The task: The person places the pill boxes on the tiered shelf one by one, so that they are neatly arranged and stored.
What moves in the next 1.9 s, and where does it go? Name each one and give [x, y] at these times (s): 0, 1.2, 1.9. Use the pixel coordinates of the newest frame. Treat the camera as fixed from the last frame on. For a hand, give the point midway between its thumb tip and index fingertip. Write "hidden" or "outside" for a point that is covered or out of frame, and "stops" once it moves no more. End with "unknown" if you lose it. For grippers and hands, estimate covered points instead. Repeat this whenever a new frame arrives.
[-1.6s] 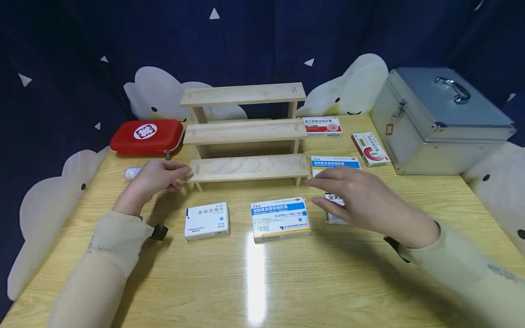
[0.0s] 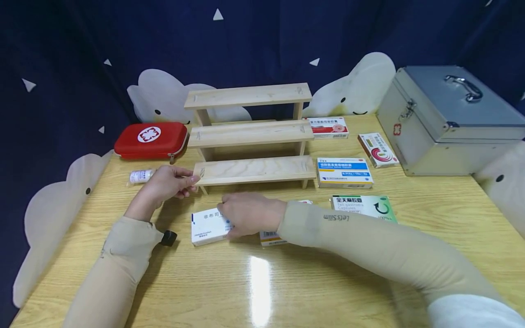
small white pill box: [212, 226] [209, 145] [204, 89]
right hand: [228, 227] [224, 144] [216, 85]

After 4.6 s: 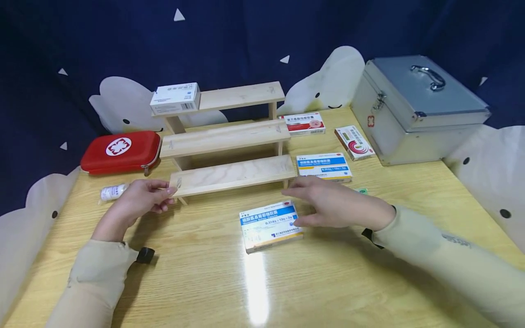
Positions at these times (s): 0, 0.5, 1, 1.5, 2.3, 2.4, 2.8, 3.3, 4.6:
blue, white and orange pill box: [271, 226] [271, 227] [271, 226] [271, 226] [271, 226] [271, 227] [272, 223] [273, 213] [259, 96]
right hand: [290, 209] [290, 217] [290, 217] [291, 219] [291, 220] [292, 220] [292, 218] [294, 209] [285, 95]

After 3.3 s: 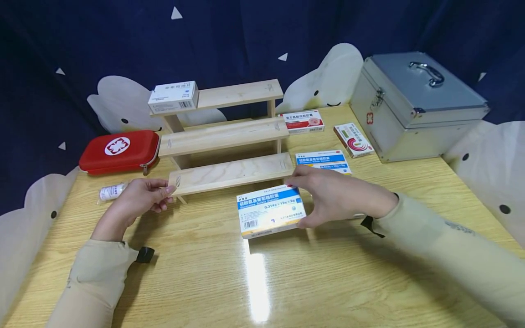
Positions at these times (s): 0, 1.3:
blue, white and orange pill box: [272, 210] [257, 94]
right hand: [293, 206] [283, 92]

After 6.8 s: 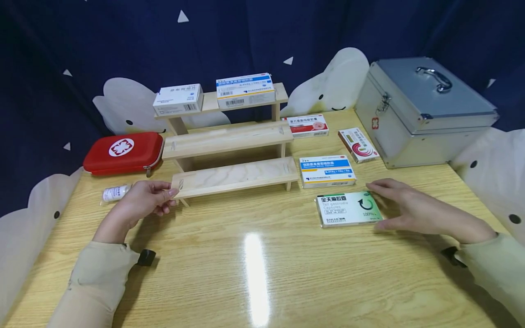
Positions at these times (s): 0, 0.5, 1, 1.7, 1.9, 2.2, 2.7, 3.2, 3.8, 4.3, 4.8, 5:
green and white pill box: [349, 209] [350, 210] [349, 210] [348, 212] [345, 212] [339, 207] [310, 186] [251, 156] [195, 146] [190, 144] stops
right hand: [372, 206] [369, 208] [367, 212] [368, 214] [365, 213] [360, 208] [333, 186] [276, 154] [221, 146] [214, 146] stops

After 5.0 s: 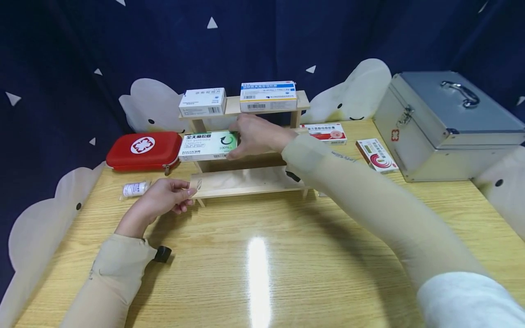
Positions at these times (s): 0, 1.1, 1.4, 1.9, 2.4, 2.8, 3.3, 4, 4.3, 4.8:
right hand: [233, 152] [233, 152] [238, 140] [296, 129] [363, 164] [380, 176] [374, 176] [363, 177] [363, 179] [363, 183]

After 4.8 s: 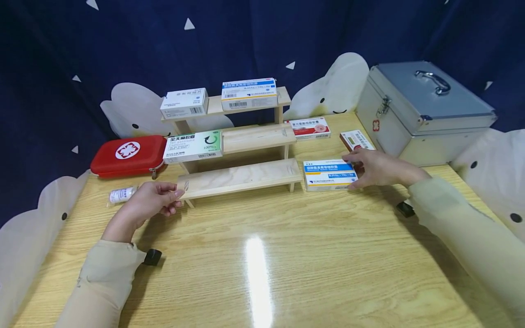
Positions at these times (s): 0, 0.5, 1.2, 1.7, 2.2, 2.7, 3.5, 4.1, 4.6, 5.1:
blue, white and orange pill box: [331, 175] [345, 168] [323, 134] [289, 129] [268, 135] stops
right hand: [347, 174] [364, 168] [343, 136] [311, 129] [289, 133] [282, 135] [280, 136] [280, 136] [281, 132] [315, 110]

